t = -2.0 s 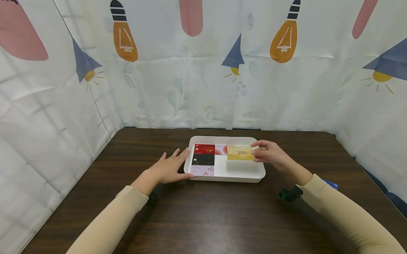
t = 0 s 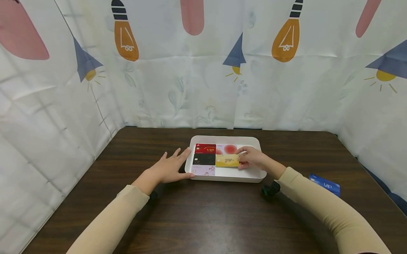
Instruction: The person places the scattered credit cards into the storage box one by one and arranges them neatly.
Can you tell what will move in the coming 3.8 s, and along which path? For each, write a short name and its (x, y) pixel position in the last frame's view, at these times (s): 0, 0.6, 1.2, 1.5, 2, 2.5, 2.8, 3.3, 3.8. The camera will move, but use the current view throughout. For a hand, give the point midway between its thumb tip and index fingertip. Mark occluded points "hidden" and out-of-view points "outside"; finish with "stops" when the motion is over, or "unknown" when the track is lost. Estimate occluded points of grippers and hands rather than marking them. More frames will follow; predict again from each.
right hand: (230, 158) (230, 161) (230, 162) (229, 162) (230, 163) (230, 162) (237, 156) (262, 151) (294, 161)

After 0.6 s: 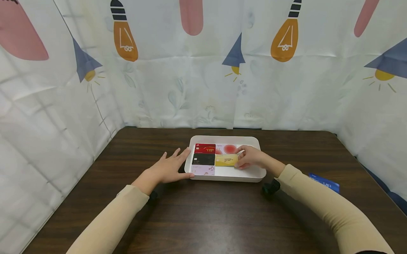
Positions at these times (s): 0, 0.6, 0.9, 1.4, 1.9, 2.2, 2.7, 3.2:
right hand: (229, 161) (230, 162) (229, 162) (229, 163) (230, 161) (236, 156) (262, 151) (293, 161)

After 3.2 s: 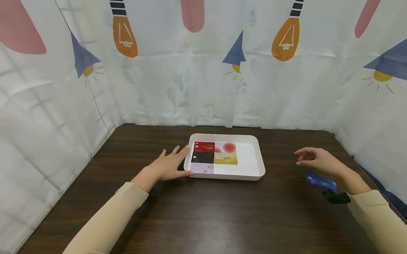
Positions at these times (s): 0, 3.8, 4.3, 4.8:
right hand: (292, 160) (332, 178) unknown

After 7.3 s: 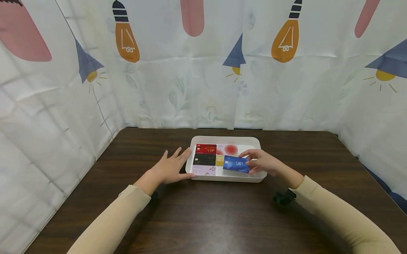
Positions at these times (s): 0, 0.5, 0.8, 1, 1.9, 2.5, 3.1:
blue VIP card: (236, 164) (231, 170) stops
right hand: (237, 162) (231, 167) (229, 167) (229, 168) (231, 174) stops

